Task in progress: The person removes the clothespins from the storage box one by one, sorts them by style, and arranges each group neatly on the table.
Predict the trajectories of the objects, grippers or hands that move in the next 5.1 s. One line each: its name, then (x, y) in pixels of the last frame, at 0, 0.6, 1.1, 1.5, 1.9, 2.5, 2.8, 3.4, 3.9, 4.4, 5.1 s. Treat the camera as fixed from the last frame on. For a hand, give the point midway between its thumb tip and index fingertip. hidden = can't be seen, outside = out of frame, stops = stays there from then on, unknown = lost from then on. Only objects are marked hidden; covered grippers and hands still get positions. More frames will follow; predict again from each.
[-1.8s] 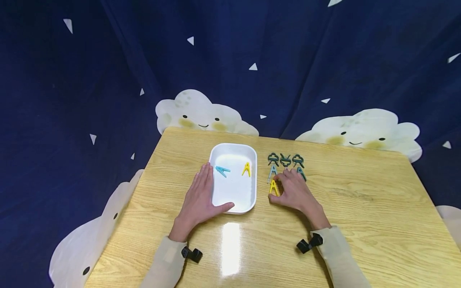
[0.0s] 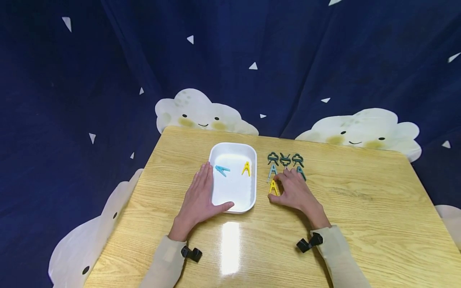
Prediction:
right hand: (274, 188) (271, 186) (264, 179) (255, 175) (243, 175) (231, 178) (228, 177) (223, 176) (224, 175) (227, 175) (229, 179)

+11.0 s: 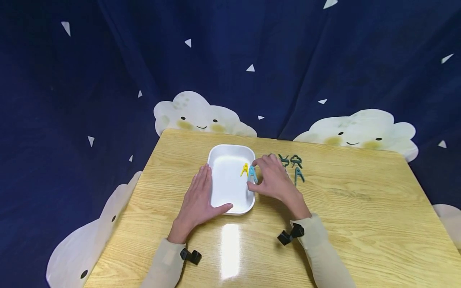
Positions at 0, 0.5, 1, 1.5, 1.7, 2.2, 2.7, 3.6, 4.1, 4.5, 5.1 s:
light blue clothespin: (252, 174) (265, 178) (276, 183) (287, 188) stops
right hand: (253, 175) (265, 178) (276, 184) (286, 188) (288, 189) (287, 191) (286, 191) (275, 185) (259, 182) (247, 182) (233, 177)

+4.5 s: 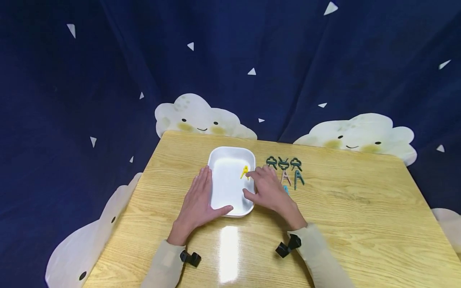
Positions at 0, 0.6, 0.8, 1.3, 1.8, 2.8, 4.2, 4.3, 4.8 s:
yellow clothespin: (245, 172) hidden hidden hidden hidden hidden (229, 178) stops
right hand: (247, 184) (233, 179) (232, 177) (240, 177) (243, 177) (247, 180) (232, 179) (232, 179) (232, 183)

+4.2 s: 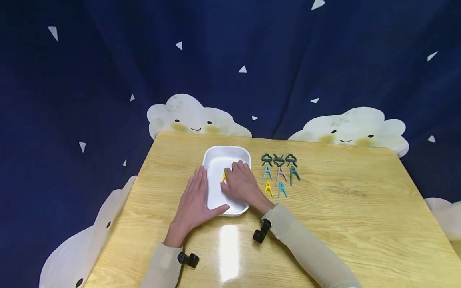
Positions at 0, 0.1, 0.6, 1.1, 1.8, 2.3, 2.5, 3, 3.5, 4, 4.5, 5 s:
yellow clothespin: (225, 177) (225, 178) (224, 179) (225, 181) (225, 180) (228, 183) (230, 184) (241, 183) (254, 183) (274, 184) (293, 187) (297, 189)
right hand: (228, 179) (227, 178) (228, 182) (230, 184) (230, 184) (230, 185) (232, 184) (243, 183) (254, 184) (274, 184) (293, 187) (297, 189)

